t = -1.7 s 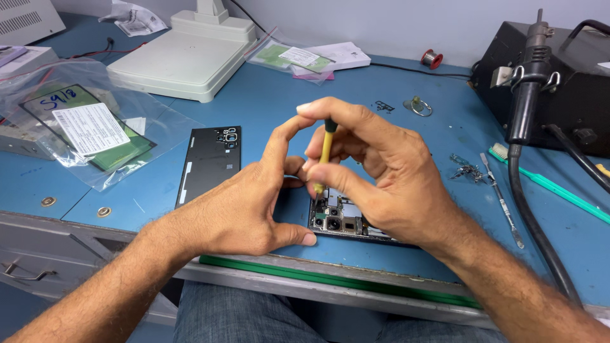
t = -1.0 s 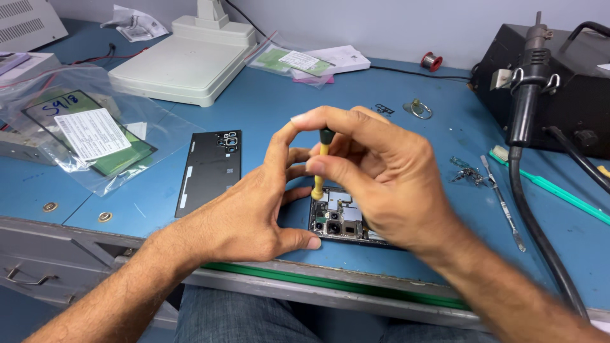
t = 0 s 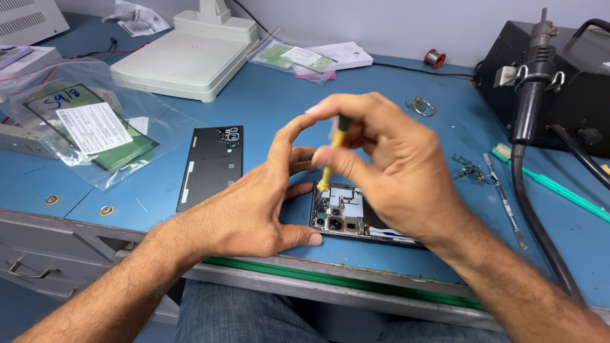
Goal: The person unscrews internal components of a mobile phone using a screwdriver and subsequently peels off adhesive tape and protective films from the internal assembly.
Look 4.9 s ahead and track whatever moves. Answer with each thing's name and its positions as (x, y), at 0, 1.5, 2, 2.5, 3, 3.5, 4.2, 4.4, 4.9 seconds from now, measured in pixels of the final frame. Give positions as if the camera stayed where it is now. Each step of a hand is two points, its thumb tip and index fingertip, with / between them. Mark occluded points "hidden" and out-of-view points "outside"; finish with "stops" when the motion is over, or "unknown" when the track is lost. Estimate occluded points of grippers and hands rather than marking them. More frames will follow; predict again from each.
yellow screwdriver with green cap: (332, 158) (330, 160) (327, 165) (329, 165) (331, 166) (333, 165) (337, 153) (345, 160) (344, 169)
opened smartphone: (356, 215) (354, 216) (355, 219) (356, 216) (357, 215) (359, 215) (368, 214) stops
right hand: (322, 153)/(305, 105) (327, 172)/(316, 108) (322, 174)/(306, 122) (326, 161)/(308, 114) (328, 158)/(312, 111) (330, 153)/(314, 110) (342, 150)/(329, 81) (353, 156)/(339, 87) (352, 165)/(339, 101)

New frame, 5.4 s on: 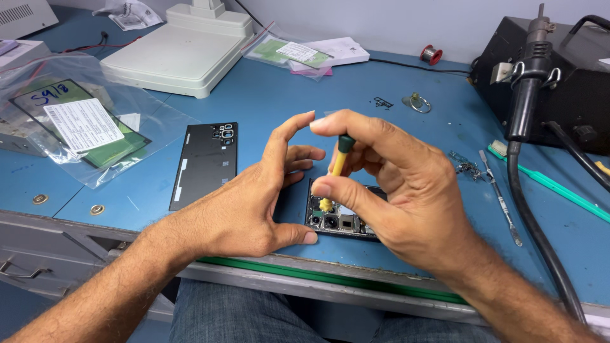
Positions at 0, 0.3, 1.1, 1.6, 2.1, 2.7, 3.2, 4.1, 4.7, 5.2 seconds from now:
yellow screwdriver with green cap: (335, 175) (338, 176) (333, 172) (333, 169) (331, 171) (335, 170) (332, 170) (452, 170) (452, 179) (452, 179)
opened smartphone: (353, 217) (353, 216) (350, 216) (351, 215) (350, 216) (349, 216) (349, 217) (378, 215) (376, 214) (393, 190)
left hand: (316, 240)/(307, 113) (315, 242)/(308, 112) (316, 240)/(305, 111) (317, 241)/(307, 114) (317, 242)/(305, 112) (316, 242)/(305, 114) (315, 241)/(305, 114) (315, 244)/(302, 110) (310, 233)/(296, 94) (321, 178)/(271, 89)
right hand: (324, 187)/(320, 130) (332, 182)/(322, 134) (324, 176)/(309, 125) (329, 173)/(316, 116) (330, 179)/(309, 125) (332, 176)/(314, 118) (331, 174)/(316, 109) (440, 173)/(442, 153) (407, 253)/(389, 202) (415, 212)/(406, 183)

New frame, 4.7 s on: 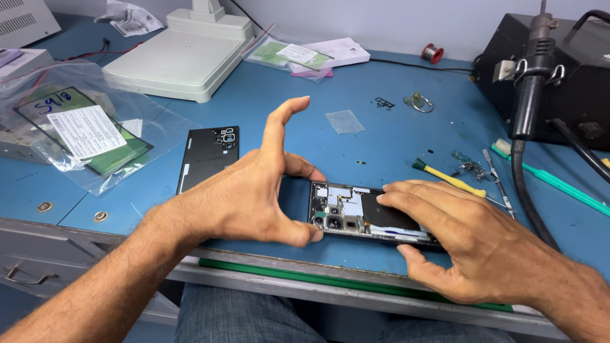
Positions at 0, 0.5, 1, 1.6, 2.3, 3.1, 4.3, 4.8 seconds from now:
opened smartphone: (377, 214) (394, 190) (425, 159) (411, 151) (358, 142) (348, 166) (347, 175) (356, 182)
black charging coil film with metal shield: (376, 209) hidden hidden hidden hidden (352, 172) (352, 176) (360, 183)
left hand: (312, 235)/(295, 97) (322, 180)/(270, 92) (300, 158)/(257, 87) (301, 164)/(264, 91) (375, 121)/(380, 134) (348, 169)/(363, 142) (348, 185)/(364, 156) (361, 200)/(374, 161)
right hand: (410, 253)/(390, 202) (417, 212)/(407, 183) (441, 154)/(434, 166) (426, 142)/(420, 153) (363, 177)/(380, 178) (385, 133)/(385, 142) (386, 117)/(382, 109) (372, 117)/(371, 112)

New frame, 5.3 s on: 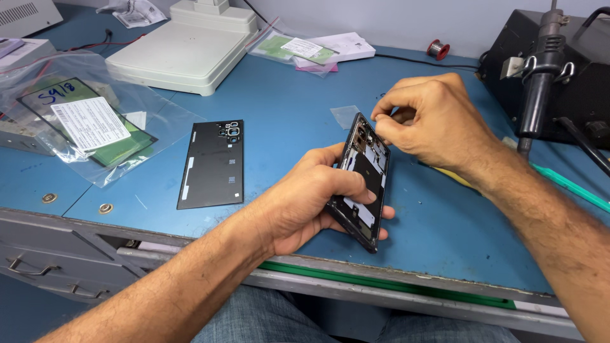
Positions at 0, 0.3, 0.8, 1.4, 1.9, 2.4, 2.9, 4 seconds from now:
opened smartphone: (360, 181) (358, 181) (361, 184) (358, 182) (347, 170) (346, 163) (341, 159) (345, 155)
black charging coil film with metal shield: (365, 179) (362, 180) (366, 183) (364, 179) (352, 170) (351, 165) (345, 162) (350, 157)
left hand: (368, 193)/(379, 166) (367, 194)/(378, 169) (368, 201)/(381, 172) (358, 188)/(377, 168) (337, 173)/(369, 155) (332, 167)/(366, 145) (320, 140)/(356, 141) (328, 136)/(350, 139)
right hand: (381, 121)/(376, 117) (381, 126)/(377, 119) (383, 127)/(386, 125) (394, 125)/(405, 132) (409, 134)/(403, 134) (387, 158)/(388, 152) (369, 207)/(367, 201) (355, 202)/(356, 200)

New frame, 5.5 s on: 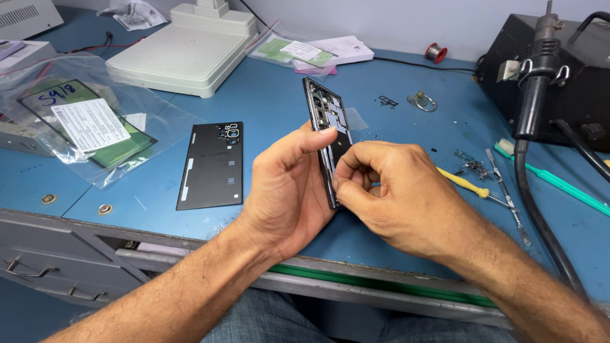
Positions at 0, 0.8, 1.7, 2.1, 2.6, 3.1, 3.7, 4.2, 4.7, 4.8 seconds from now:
opened smartphone: (332, 145) (328, 142) (329, 143) (324, 143) (333, 147) (349, 152) (353, 154) (354, 155) stops
black charging coil film with metal shield: (338, 141) (335, 142) (338, 146) (332, 145) (339, 150) (354, 158) (357, 159) stops
left hand: (325, 130)/(347, 126) (316, 120)/(348, 122) (319, 126)/(343, 121) (314, 127)/(334, 121) (328, 151)/(337, 122) (344, 160)/(349, 125) (349, 163)/(356, 127) (347, 161)/(358, 127) (349, 164)/(360, 131) (348, 164)/(361, 132)
right hand: (339, 185)/(343, 184) (335, 182)/(351, 188) (337, 194)/(342, 201) (342, 188)/(353, 185) (395, 130)/(389, 131) (363, 123)/(356, 117) (364, 123)/(364, 120) (368, 127)/(361, 117) (375, 113)/(366, 117) (379, 107)/(369, 113)

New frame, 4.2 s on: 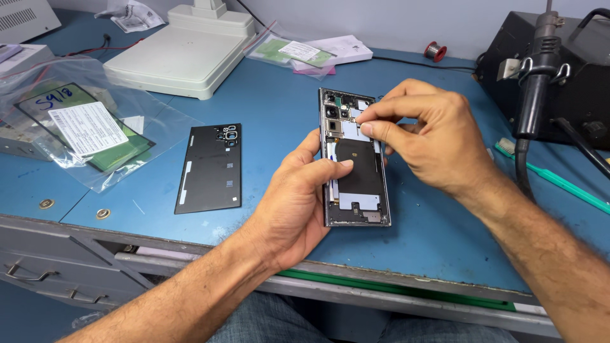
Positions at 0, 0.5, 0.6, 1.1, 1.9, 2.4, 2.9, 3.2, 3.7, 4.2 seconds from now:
opened smartphone: (354, 157) (355, 160) (355, 160) (348, 155) (354, 159) (356, 161) (355, 160) (346, 158) (338, 153) (341, 152)
black charging coil film with metal shield: (358, 162) (360, 164) (359, 164) (354, 160) (360, 160) (361, 162) (362, 159) (369, 151) (372, 241) (377, 244)
left hand: (347, 163)/(357, 129) (349, 167)/(359, 133) (347, 167)/(360, 133) (345, 161)/(352, 129) (345, 164)/(358, 131) (335, 147)/(361, 129) (332, 145)/(356, 127) (327, 143)/(345, 128) (342, 164)/(341, 126) (334, 161)/(342, 118)
right hand: (367, 128)/(360, 118) (375, 114)/(365, 119) (378, 108)/(368, 114) (390, 127)/(374, 119) (381, 121)/(378, 123) (389, 122)/(384, 122) (394, 116)/(382, 121) (413, 112)/(389, 116) (435, 153)/(417, 156) (344, 226)/(348, 197)

